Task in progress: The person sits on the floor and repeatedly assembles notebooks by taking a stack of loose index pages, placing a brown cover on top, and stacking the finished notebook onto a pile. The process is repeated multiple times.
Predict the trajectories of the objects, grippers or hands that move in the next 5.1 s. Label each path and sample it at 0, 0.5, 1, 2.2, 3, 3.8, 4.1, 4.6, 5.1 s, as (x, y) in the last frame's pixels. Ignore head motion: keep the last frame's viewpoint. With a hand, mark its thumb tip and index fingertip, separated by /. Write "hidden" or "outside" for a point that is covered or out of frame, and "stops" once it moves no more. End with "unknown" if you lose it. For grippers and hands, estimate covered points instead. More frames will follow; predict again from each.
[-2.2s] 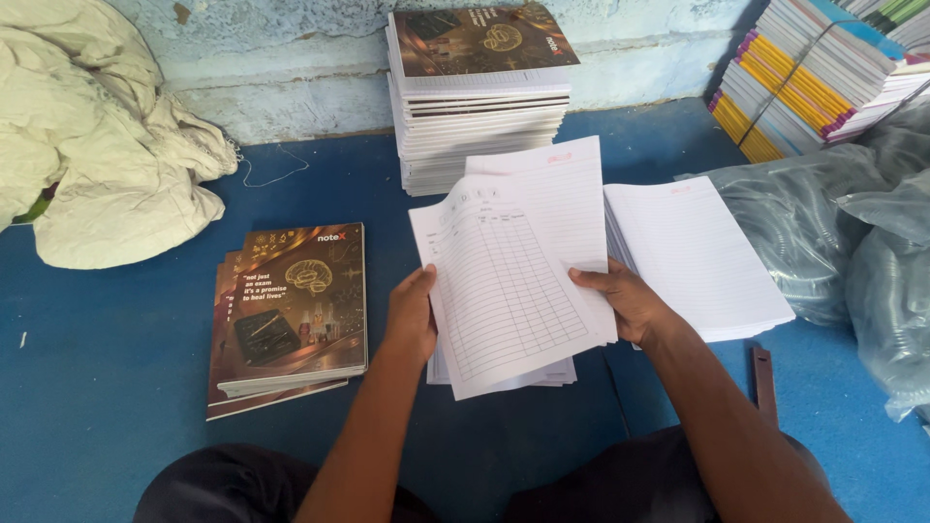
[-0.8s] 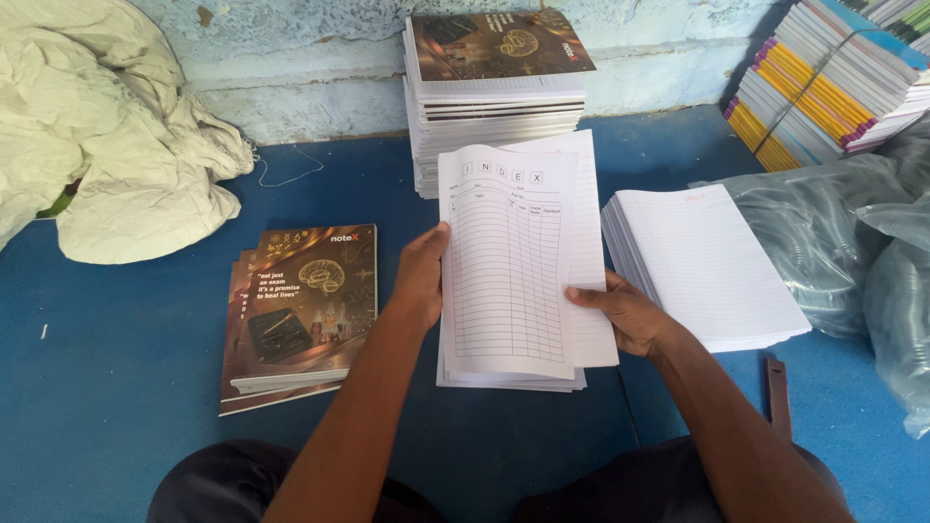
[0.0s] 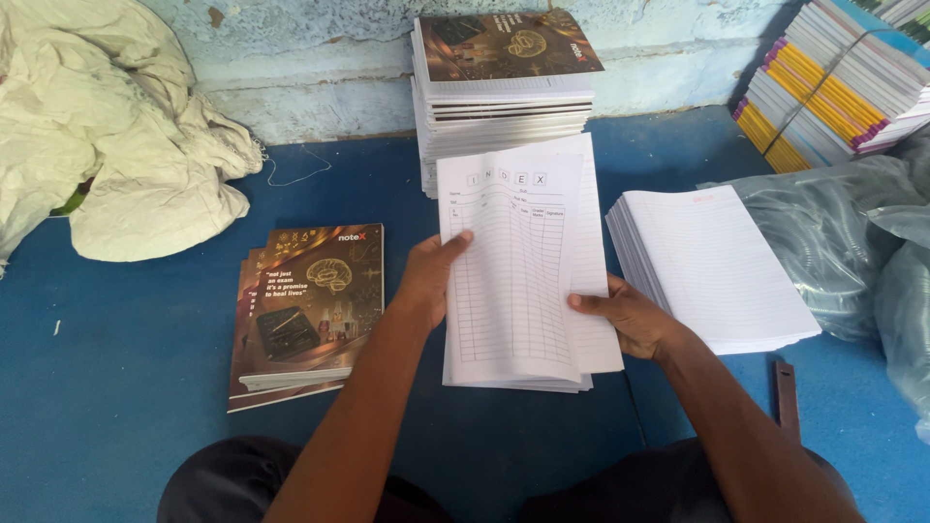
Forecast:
bundle of pages with index sheet: (523, 264) (520, 271) (533, 260) (524, 270) (543, 276) (547, 279) (547, 279) (546, 281) (545, 261)
brown noteX notebook cover: (315, 299) (315, 299) (315, 299) (315, 299) (321, 297) (338, 300) (345, 298) (338, 275) (340, 274)
left hand: (466, 234)/(472, 237) (472, 244)/(477, 242) (498, 236)/(504, 229) (479, 243)/(483, 239) (376, 336)/(359, 307) (368, 375)/(368, 336) (374, 362)/(374, 342) (365, 324)/(361, 322) (373, 328)/(361, 323)
right hand: (570, 301)/(561, 279) (575, 277)/(558, 286) (580, 256)/(566, 271) (564, 289)/(564, 277) (576, 289)/(570, 271) (579, 294)/(576, 273) (578, 293)/(576, 273) (579, 294)/(578, 276) (567, 273)/(569, 256)

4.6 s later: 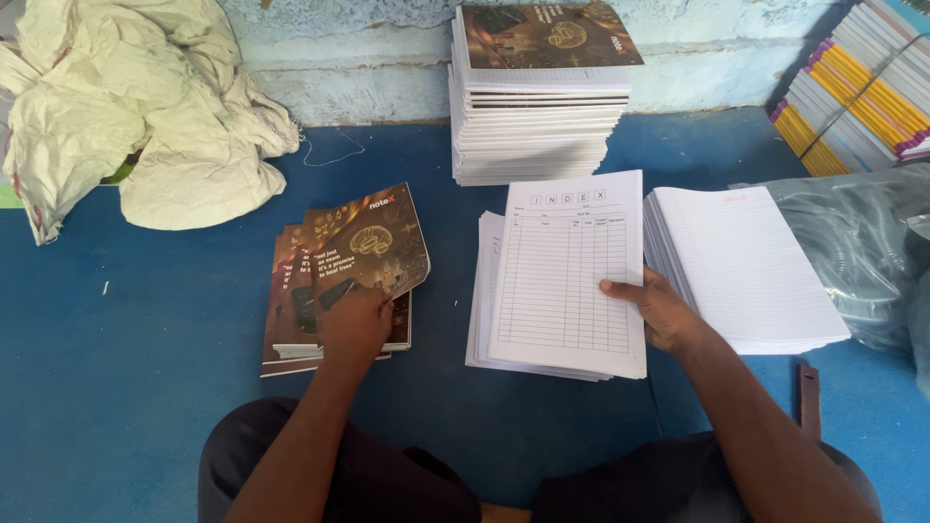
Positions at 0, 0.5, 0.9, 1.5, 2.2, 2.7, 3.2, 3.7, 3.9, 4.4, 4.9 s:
bundle of pages with index sheet: (570, 273) (569, 253) (542, 241) (518, 253) (478, 265) (522, 264) (499, 382) (476, 387) stops
brown noteX notebook cover: (368, 254) (370, 253) (373, 255) (379, 269) (389, 260) (431, 259) (459, 279) (469, 286) (469, 285) (474, 286) (478, 284)
left hand: (389, 305)/(385, 302) (397, 309)/(386, 303) (409, 315)/(388, 309) (425, 327)/(409, 313) (342, 279)/(351, 294) (367, 278)/(374, 268) (394, 286)/(400, 275) (401, 285)/(408, 275) (401, 286)/(411, 277) (405, 287)/(413, 278) (414, 283)/(419, 276)
right hand: (602, 287)/(602, 270) (591, 266)/(594, 249) (549, 256)/(556, 242) (520, 265)/(526, 254) (479, 273)/(482, 259) (510, 288)/(503, 271) (522, 308)/(518, 288) (523, 308)/(517, 289) (524, 307)/(517, 291) (522, 308)/(519, 295) (526, 307)/(519, 298)

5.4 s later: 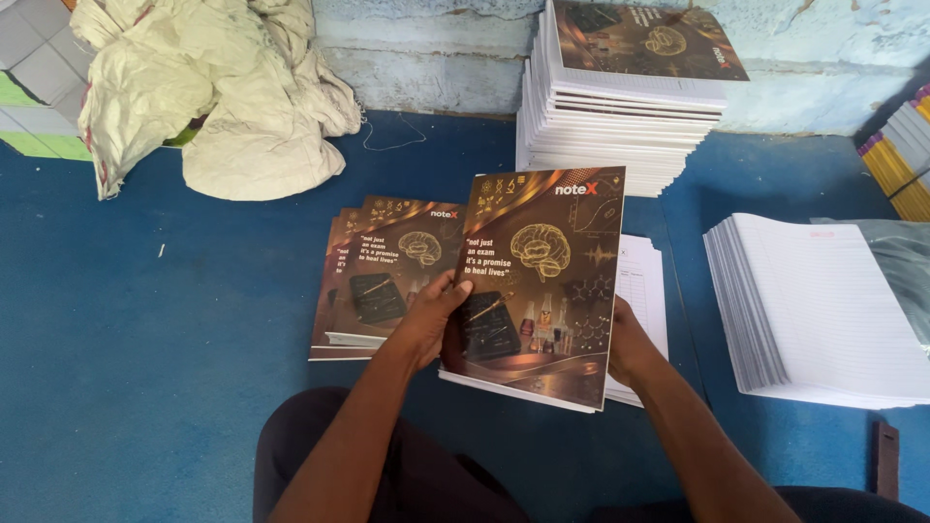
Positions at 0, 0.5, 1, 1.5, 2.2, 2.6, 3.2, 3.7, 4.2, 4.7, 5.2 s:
brown noteX notebook cover: (538, 285) (528, 281) (524, 282) (520, 281) (521, 287) (527, 289) (580, 191) (674, 25) (674, 13) (656, 48) (646, 45)
left hand: (472, 283)/(476, 277) (465, 282)/(468, 275) (464, 282)/(467, 273) (459, 282)/(463, 276) (461, 288)/(464, 293) (463, 283)/(471, 284) (442, 264)/(461, 273) (456, 277)/(467, 282) (453, 283)/(466, 289) stops
right hand: (576, 314)/(570, 301) (587, 297)/(575, 289) (574, 301)/(580, 303) (570, 303)/(564, 290) (591, 283)/(573, 295) (576, 314)/(571, 290) (633, 234)/(632, 209) (688, 79)/(692, 58) (665, 55)/(682, 44) (639, 85)/(650, 86) (629, 90)/(630, 119)

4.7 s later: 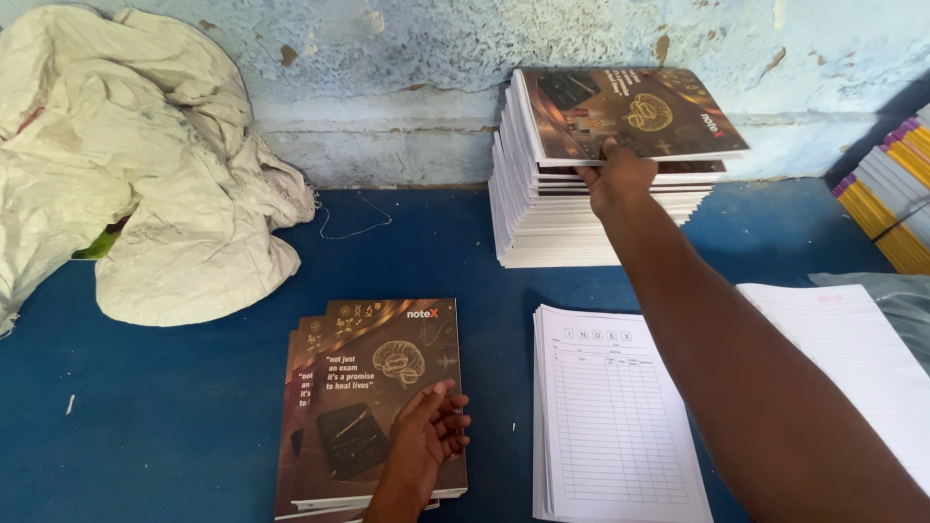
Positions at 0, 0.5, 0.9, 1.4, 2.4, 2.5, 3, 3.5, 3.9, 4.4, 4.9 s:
bundle of ruled pages: (865, 356) (865, 356) (865, 356) (865, 356) (865, 356) (865, 356) (855, 375) (845, 374) (825, 384) (793, 398) (752, 394)
left hand: (437, 383)/(455, 385) (442, 382)/(458, 384) (442, 382)/(457, 395) (435, 377)/(448, 400) (495, 411)/(498, 411) (487, 412)/(491, 412) (481, 409)/(483, 407) (546, 412)/(548, 412) (648, 420)/(643, 407) (682, 365)/(704, 384) (697, 400)/(666, 368)
right hand: (610, 142)/(620, 141) (603, 152)/(606, 179) (603, 148)/(609, 177) (675, 126)/(640, 183) (672, 336)/(657, 371) (663, 363)/(665, 379) (746, 383)/(774, 357) (748, 389)/(764, 369) (722, 383)/(740, 377) (689, 393)/(712, 397) (718, 388)/(709, 377)

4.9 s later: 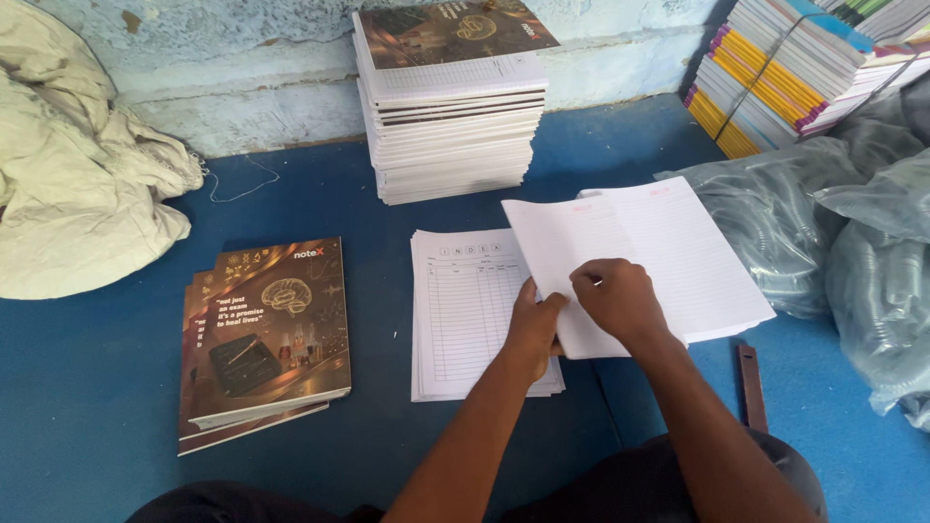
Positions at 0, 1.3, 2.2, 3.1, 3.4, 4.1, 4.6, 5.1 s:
bundle of ruled pages: (584, 273) (545, 251) (563, 236) (574, 236) (574, 247) (536, 266) (542, 263) (504, 258)
folded index sheet: (477, 309) (477, 309) (482, 314) (456, 298) (422, 287) (455, 286) (475, 282) (493, 293)
left hand: (564, 296)/(547, 278) (460, 290)/(476, 289) (486, 367)/(484, 375) (429, 319)/(432, 334) (380, 301)/(395, 287) (383, 292)/(410, 297) (424, 293)/(438, 289) (423, 276)/(435, 275)
right hand: (581, 282)/(577, 277) (585, 263)/(587, 246) (601, 252)/(604, 239) (609, 250)/(613, 237) (602, 257)/(606, 244) (560, 274)/(565, 266) (550, 276)/(556, 261) (541, 286)/(532, 261)

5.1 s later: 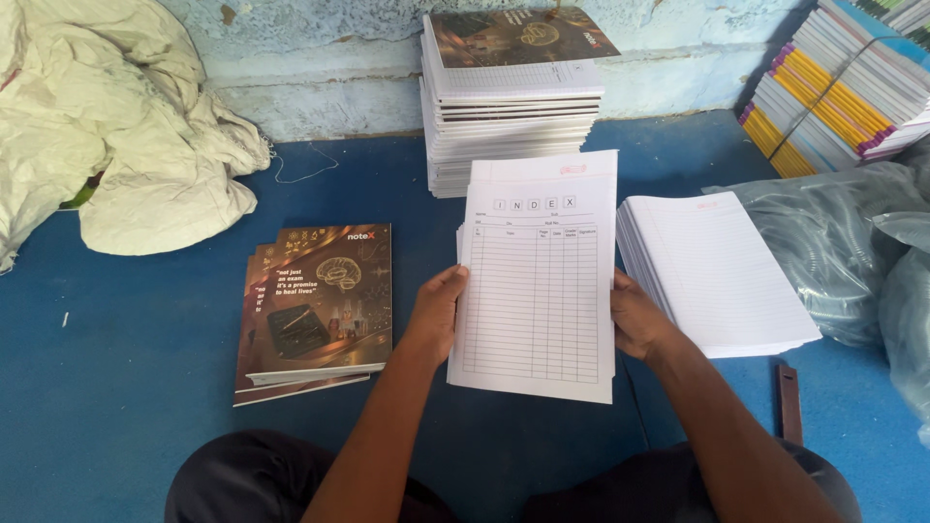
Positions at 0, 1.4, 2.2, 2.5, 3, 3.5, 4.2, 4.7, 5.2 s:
bundle of ruled pages: (549, 254) (532, 268) (532, 266) (528, 268) (516, 277) (519, 271) (510, 282) (529, 279) (527, 288)
folded index sheet: (535, 286) (526, 271) (528, 269) (524, 271) (514, 277) (518, 271) (510, 282) (529, 279) (526, 288)
left hand: (466, 268)/(476, 268) (451, 256)/(466, 256) (454, 255)/(470, 255) (473, 264)/(475, 264) (480, 287)/(473, 282) (481, 287)/(482, 269) (480, 294)/(478, 282) (415, 285)/(409, 286) (399, 370)/(367, 320)
right hand: (580, 287)/(572, 263) (572, 291)/(562, 269) (572, 292)/(564, 269) (566, 296)/(556, 272) (557, 300)/(542, 282) (602, 254)/(571, 268) (554, 307)/(548, 279) (569, 295)/(564, 274) (567, 302)/(561, 282)

